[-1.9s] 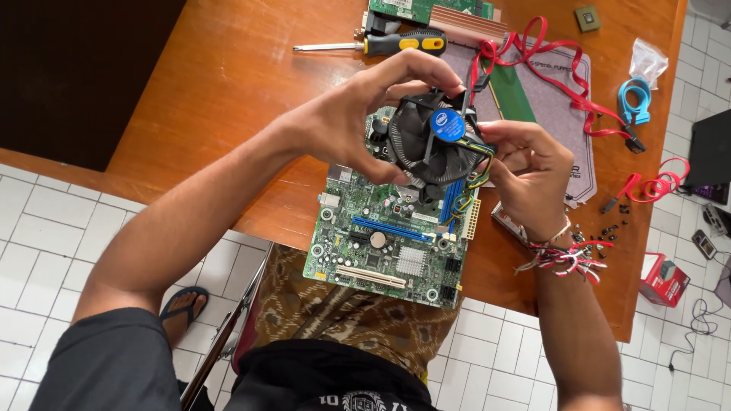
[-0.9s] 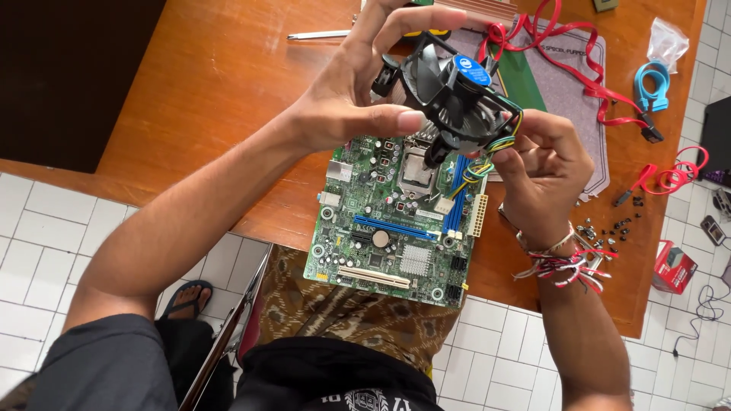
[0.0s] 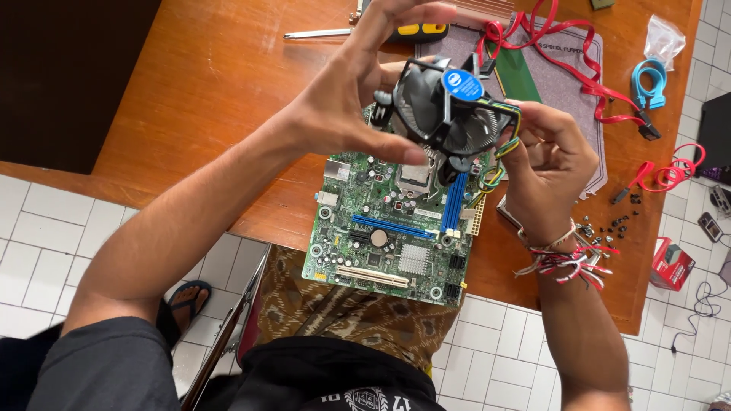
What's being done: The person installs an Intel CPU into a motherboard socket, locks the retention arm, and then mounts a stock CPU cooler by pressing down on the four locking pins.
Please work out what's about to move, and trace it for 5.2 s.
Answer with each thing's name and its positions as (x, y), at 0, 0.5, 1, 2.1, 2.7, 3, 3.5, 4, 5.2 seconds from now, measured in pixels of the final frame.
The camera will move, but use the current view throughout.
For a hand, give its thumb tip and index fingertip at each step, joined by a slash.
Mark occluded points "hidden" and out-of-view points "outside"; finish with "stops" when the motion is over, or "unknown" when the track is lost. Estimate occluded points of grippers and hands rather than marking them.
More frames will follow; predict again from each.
black Intel CPU cooler fan: (448, 110) (432, 133) (427, 163) (425, 164) stops
left hand: (419, 159)/(436, 6) (431, 194)/(468, 53) (419, 218)/(467, 103) (405, 200)/(444, 126) (429, 203)/(463, 128) (434, 208)/(456, 140) (444, 197)/(457, 138) (445, 201)/(451, 147) (444, 200)/(448, 145)
right hand: (502, 129)/(520, 109) (483, 126)/(499, 105) (472, 146)/(463, 128) (469, 148)/(457, 130) (474, 145)/(464, 125) (466, 145)/(461, 136) (466, 143)/(457, 142) (465, 155)/(456, 140) (443, 209)/(475, 183)

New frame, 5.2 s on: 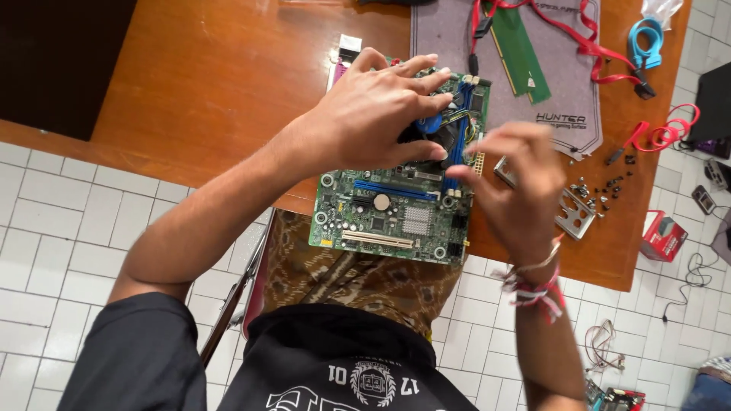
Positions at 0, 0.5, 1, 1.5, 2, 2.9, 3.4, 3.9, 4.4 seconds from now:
left hand: (444, 160)/(447, 106) (449, 182)/(456, 112) (440, 176)/(462, 103) (443, 168)/(462, 107) (446, 155)/(461, 101) (443, 165)/(458, 108) (432, 176)/(458, 111) (431, 175)/(458, 112) (448, 179)/(472, 86)
right hand: (443, 168)/(474, 140) (450, 166)/(453, 162) (452, 166)/(461, 180) (508, 143)/(512, 147) (448, 181)/(455, 174) (478, 174)/(477, 161) (442, 170)/(450, 162) (449, 169)/(457, 179) (496, 108)/(492, 98)

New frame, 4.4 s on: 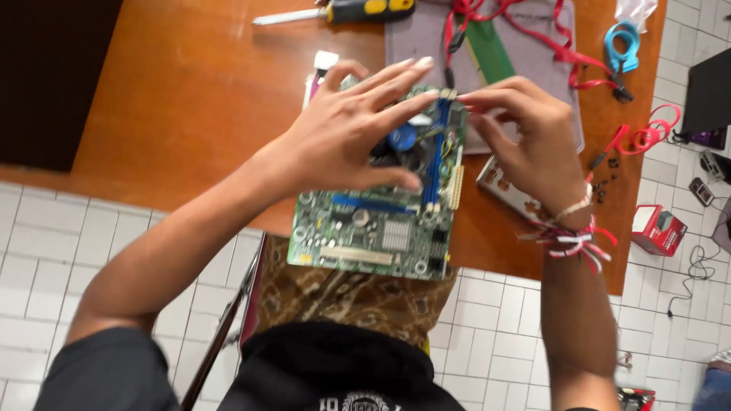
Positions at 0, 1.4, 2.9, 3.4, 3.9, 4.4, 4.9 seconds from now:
black Intel CPU cooler fan: (400, 144) (402, 138) (399, 136) (398, 137) (379, 124) (381, 132) (379, 134)
left hand: (422, 188)/(438, 93) (403, 181)/(425, 98) (403, 184)/(423, 94) (403, 186)/(425, 81) (396, 198)/(396, 129) (399, 167)/(416, 128) (400, 168)/(416, 135)
right hand: (465, 113)/(460, 103) (438, 107)/(433, 99) (438, 106)/(427, 86) (435, 115)/(431, 102) (370, 84)/(362, 78) (387, 80)/(380, 95) (358, 98)/(389, 100)

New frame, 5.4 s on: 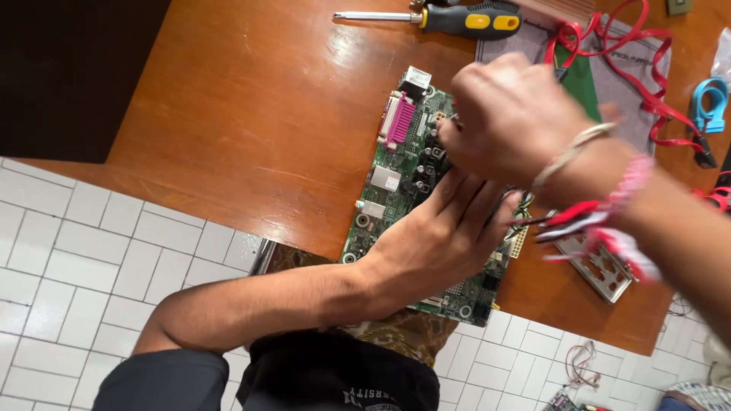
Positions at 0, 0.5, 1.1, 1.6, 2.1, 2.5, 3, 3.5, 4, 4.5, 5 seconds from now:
black Intel CPU cooler fan: (471, 177) (474, 181) (482, 198) (471, 195) (468, 195) (478, 189) (491, 197) (486, 195) (486, 206) (484, 213) (495, 193)
green motherboard: (440, 205) (440, 205) (440, 205) (440, 205) (440, 205) (440, 205) (456, 202) stops
left hand: (484, 222)/(514, 192) (488, 218)/(515, 192) (456, 243)/(482, 212) (466, 160)/(484, 144) (457, 153)/(493, 153) (416, 214)/(367, 178) (424, 209)/(393, 147) (413, 199)/(399, 137) (424, 203)/(404, 146) (420, 207)/(404, 139) (427, 210)/(393, 131)
right hand: (449, 121)/(483, 128) (457, 135)/(492, 150) (475, 133)/(485, 115) (434, 215)/(430, 206) (443, 204)/(441, 208) (438, 204)/(430, 194) (454, 203)/(460, 206) (459, 207)/(448, 209) (460, 210)/(452, 195) (453, 215)/(457, 191) (478, 229)/(484, 130)

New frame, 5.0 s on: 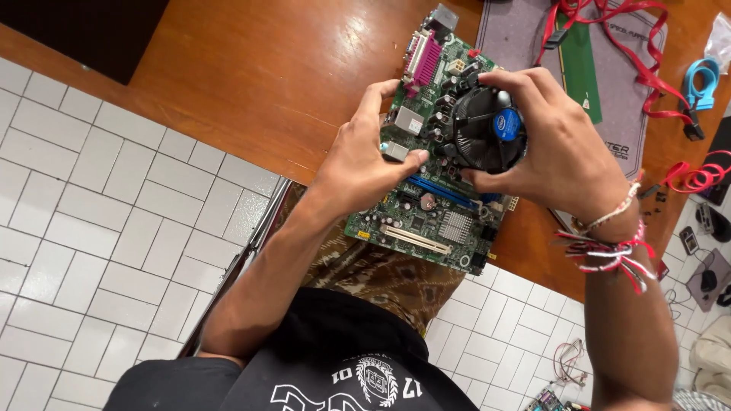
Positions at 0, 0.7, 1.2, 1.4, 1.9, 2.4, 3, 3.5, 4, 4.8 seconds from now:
black Intel CPU cooler fan: (491, 128) (486, 130) (493, 130) (485, 129) (492, 124) (485, 139) (499, 138) (504, 139) (493, 141) (490, 142)
green motherboard: (453, 159) (446, 158) (464, 160) (459, 158) (477, 163) (482, 155) (500, 132) (518, 121) (517, 121) (508, 130)
left hand: (427, 157)/(399, 81) (397, 142)/(385, 112) (509, 172)/(537, 88) (497, 183)/(550, 75) (513, 169)/(572, 44) (512, 169)/(527, 50) (505, 194)/(535, 62) (509, 190)/(535, 70) (570, 121)/(539, 69) (556, 110)/(529, 99)
right hand: (474, 177)/(483, 77) (496, 185)/(520, 102) (510, 196)/(557, 193) (488, 200)/(517, 192) (500, 191)/(539, 181) (514, 180)/(537, 152) (509, 207)/(527, 153) (552, 128)/(562, 111) (537, 125)/(561, 104) (527, 117)/(554, 101)

